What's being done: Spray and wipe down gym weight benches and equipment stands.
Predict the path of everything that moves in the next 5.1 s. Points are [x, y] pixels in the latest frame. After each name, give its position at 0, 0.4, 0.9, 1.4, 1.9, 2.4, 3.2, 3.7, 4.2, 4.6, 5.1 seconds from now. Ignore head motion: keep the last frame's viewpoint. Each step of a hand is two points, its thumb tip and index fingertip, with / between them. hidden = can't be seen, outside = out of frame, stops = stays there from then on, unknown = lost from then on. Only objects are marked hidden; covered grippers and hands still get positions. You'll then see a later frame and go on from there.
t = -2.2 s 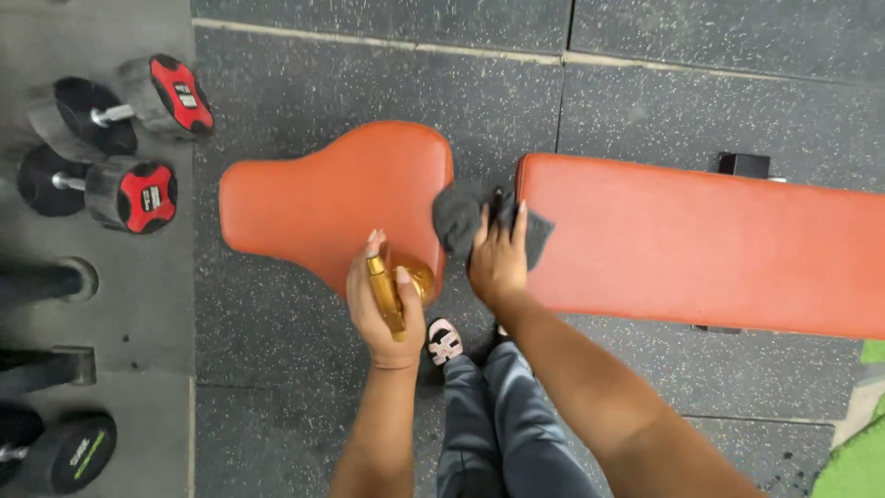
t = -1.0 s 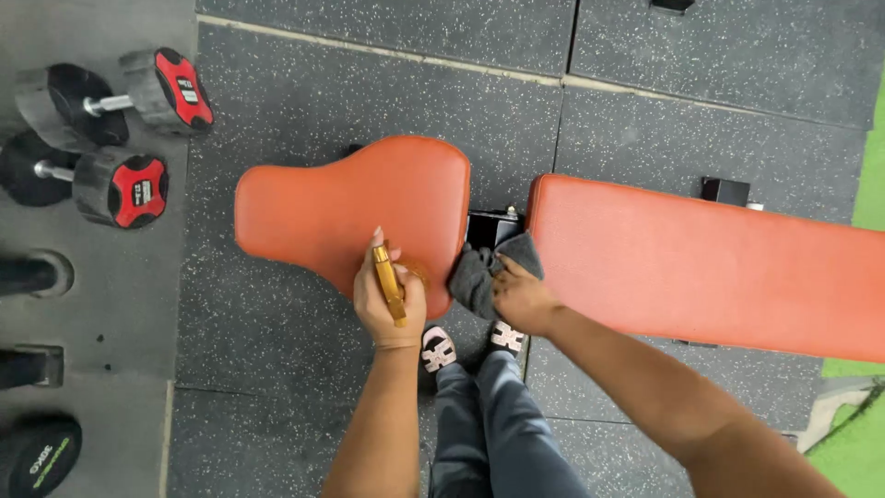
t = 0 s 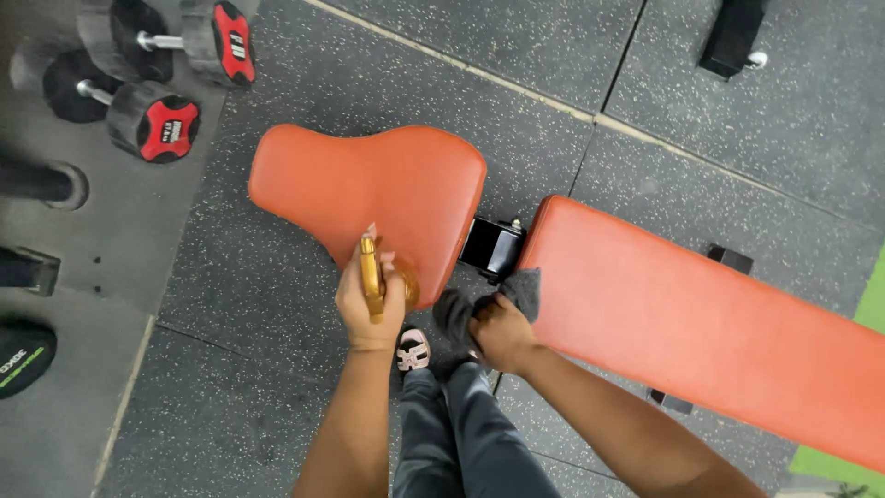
gold spray bottle: [378, 278] [391, 303] [404, 312] [387, 292] [340, 291] [325, 270] [286, 282] [266, 304] [262, 309] [259, 304] [260, 301]
dark gray cleaning cloth: [477, 315] [528, 210] [515, 275] [522, 282] [472, 214] [430, 290] [410, 219] [330, 194] [355, 269] [396, 223] [349, 232]
left hand: [383, 269]/[369, 231] [399, 292]/[386, 257] [410, 308]/[399, 272] [395, 290]/[383, 283] [353, 287]/[344, 259] [331, 272]/[324, 229] [302, 278]/[273, 228] [276, 296]/[236, 259] [273, 302]/[231, 264] [268, 294]/[225, 257] [272, 293]/[225, 256]
right hand: [481, 350]/[482, 332] [522, 236]/[524, 194] [511, 319]/[507, 287] [515, 311]/[518, 280] [480, 245]/[500, 213] [433, 338]/[428, 290] [420, 264]/[413, 219] [324, 228]/[316, 187] [378, 319]/[330, 279] [381, 263]/[369, 205] [334, 284]/[315, 252]

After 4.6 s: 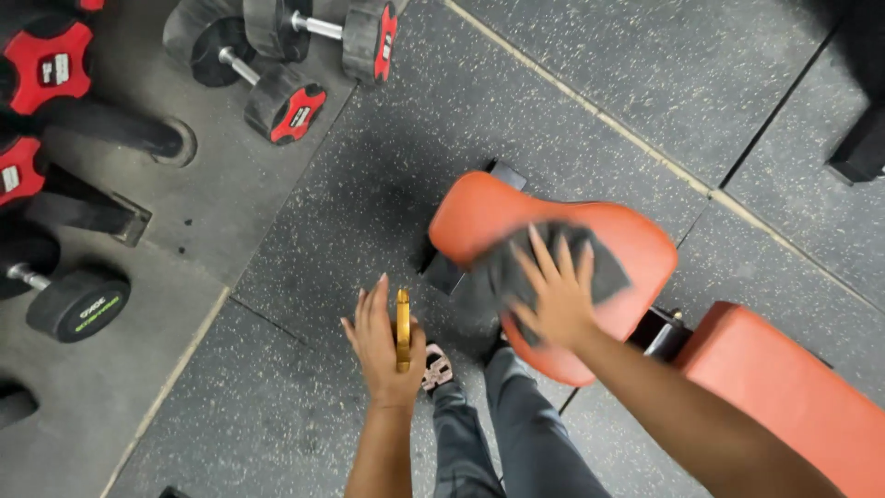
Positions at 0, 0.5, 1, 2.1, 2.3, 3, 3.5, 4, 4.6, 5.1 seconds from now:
gold spray bottle: [404, 331] [409, 330] [441, 314] [449, 318] [448, 319] [381, 318] [371, 321] [374, 333] [350, 305] [347, 255]
dark gray cleaning cloth: [539, 274] [477, 265] [585, 311] [609, 262] [613, 296] [495, 225] [572, 328] [508, 256] [569, 285] [545, 246]
left hand: [411, 320]/[381, 276] [418, 323]/[386, 277] [448, 307]/[429, 261] [453, 313]/[420, 259] [451, 313]/[420, 261] [389, 312]/[367, 261] [381, 316]/[371, 262] [384, 326]/[375, 271] [365, 298]/[359, 242] [359, 254]/[369, 197]
right hand: [510, 308]/[516, 249] [452, 313]/[438, 276] [591, 335]/[605, 281] [609, 277]/[613, 262] [586, 325]/[625, 308] [474, 254]/[453, 218] [564, 367]/[557, 347] [482, 282]/[479, 243] [543, 283]/[588, 267] [500, 272]/[525, 227]

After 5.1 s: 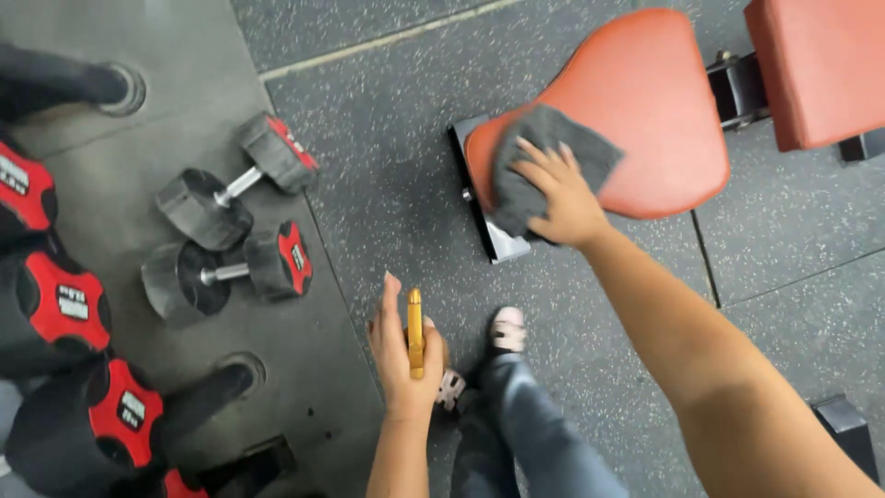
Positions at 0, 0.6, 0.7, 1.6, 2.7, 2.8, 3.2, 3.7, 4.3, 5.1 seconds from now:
gold spray bottle: [418, 335] [439, 290] [440, 285] [413, 265] [464, 242] [463, 239] [463, 235] [458, 232] [462, 227] [469, 230]
dark gray cleaning cloth: [549, 166] [504, 219] [499, 224] [534, 211] [537, 174] [524, 192] [526, 173] [544, 195] [568, 222] [550, 215]
left hand: [425, 323]/[387, 277] [449, 283]/[431, 234] [450, 281]/[431, 232] [421, 262]/[416, 213] [473, 240]/[457, 214] [471, 237]/[453, 212] [469, 236]/[452, 209] [465, 232]/[449, 206] [469, 228]/[456, 202] [475, 230]/[464, 203]
right hand: [535, 220]/[518, 168] [469, 282]/[457, 228] [484, 293]/[460, 247] [495, 245]/[492, 223] [523, 207]/[519, 178] [508, 213]/[504, 188] [522, 191]/[524, 168] [546, 211]/[562, 192] [574, 239]/[600, 233] [541, 223]/[553, 198]

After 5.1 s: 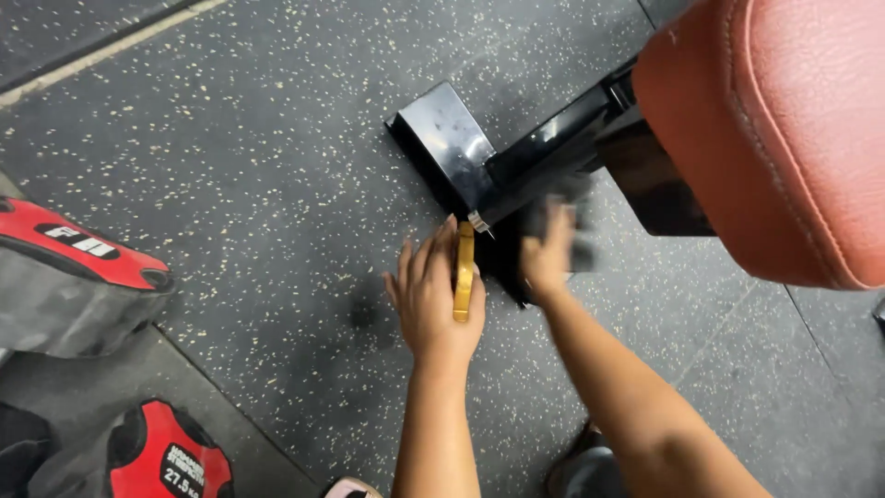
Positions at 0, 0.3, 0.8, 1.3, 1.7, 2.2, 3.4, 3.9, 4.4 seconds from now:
gold spray bottle: [463, 271] [460, 268] [437, 268] [426, 267] [397, 258] [392, 258] [399, 266] [451, 341] outside
dark gray cleaning cloth: [549, 228] [551, 246] [487, 188] [483, 281] [511, 94] [468, 123] [402, 118] [494, 225] [618, 400]
left hand: [474, 269]/[448, 218] [470, 266]/[446, 217] [451, 261]/[424, 214] [441, 259]/[408, 214] [410, 238]/[361, 199] [406, 244]/[360, 204] [414, 252]/[373, 210] [465, 326]/[434, 254] outside/[830, 446]
right hand: [535, 241]/[553, 202] [550, 290]/[554, 254] [484, 234]/[473, 192] [504, 318]/[494, 279] [516, 122]/[521, 101] [468, 166]/[462, 112] [458, 158]/[449, 118] [474, 280]/[467, 260] [654, 420]/[684, 396]

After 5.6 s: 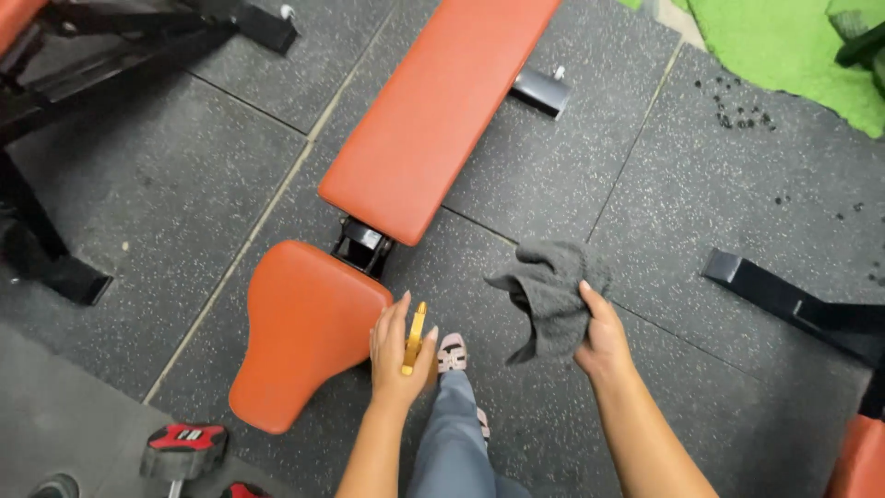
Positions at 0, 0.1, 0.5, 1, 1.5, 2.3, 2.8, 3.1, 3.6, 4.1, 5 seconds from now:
gold spray bottle: [415, 339] [430, 322] [515, 202] [570, 105] [558, 58] [506, 39] [471, 27] [451, 51] [393, 62] [387, 60] [378, 55]
dark gray cleaning cloth: [550, 296] [564, 281] [649, 196] [661, 75] [660, 4] outside [480, 8] [461, 34] [380, 34] [390, 21] [391, 7]
left hand: [432, 330]/[405, 292] [448, 319]/[422, 281] [528, 200]/[514, 164] [579, 103]/[566, 76] [563, 51]/[546, 34] [506, 34]/[484, 30] [477, 24]/[456, 25] [452, 46]/[434, 49] [397, 60]/[377, 56] [388, 58]/[371, 52] [382, 56]/[362, 45]
right hand: [583, 284]/[562, 278] [591, 271]/[582, 263] [679, 187]/[667, 180] [685, 65]/[674, 61] outside outside outside [457, 32]/[451, 31] [390, 30]/[376, 19] [405, 27]/[385, 19] outside

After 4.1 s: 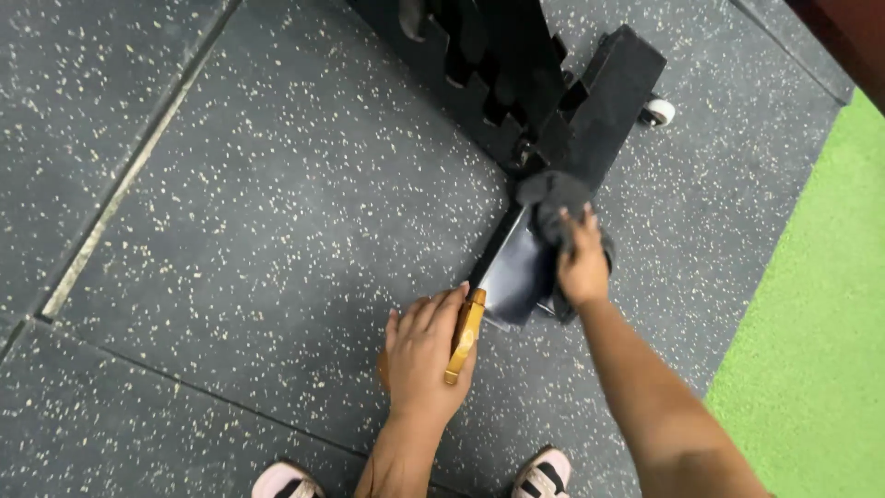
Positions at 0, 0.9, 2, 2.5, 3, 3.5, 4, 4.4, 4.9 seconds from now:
gold spray bottle: [462, 339] [460, 312] [456, 300] [335, 281] [183, 294] [212, 250] [241, 256] [233, 255] [259, 274]
dark gray cleaning cloth: [563, 221] [589, 189] [581, 104] [482, 162] [295, 45] [324, 74] [391, 90] [429, 7] [499, 114]
left hand: [470, 335]/[459, 283] [466, 320]/[460, 258] [473, 303]/[459, 255] [349, 273]/[320, 231] [185, 269]/[147, 241] [228, 233]/[185, 196] [257, 233]/[211, 198] [249, 229]/[194, 199] [274, 252]/[216, 217]
right hand: [569, 254]/[561, 212] [632, 184]/[631, 174] [579, 133]/[567, 106] [495, 141]/[500, 106] [288, 78]/[311, 5] [300, 83]/[318, 33] [355, 89]/[390, 57] outside [518, 152]/[522, 115]

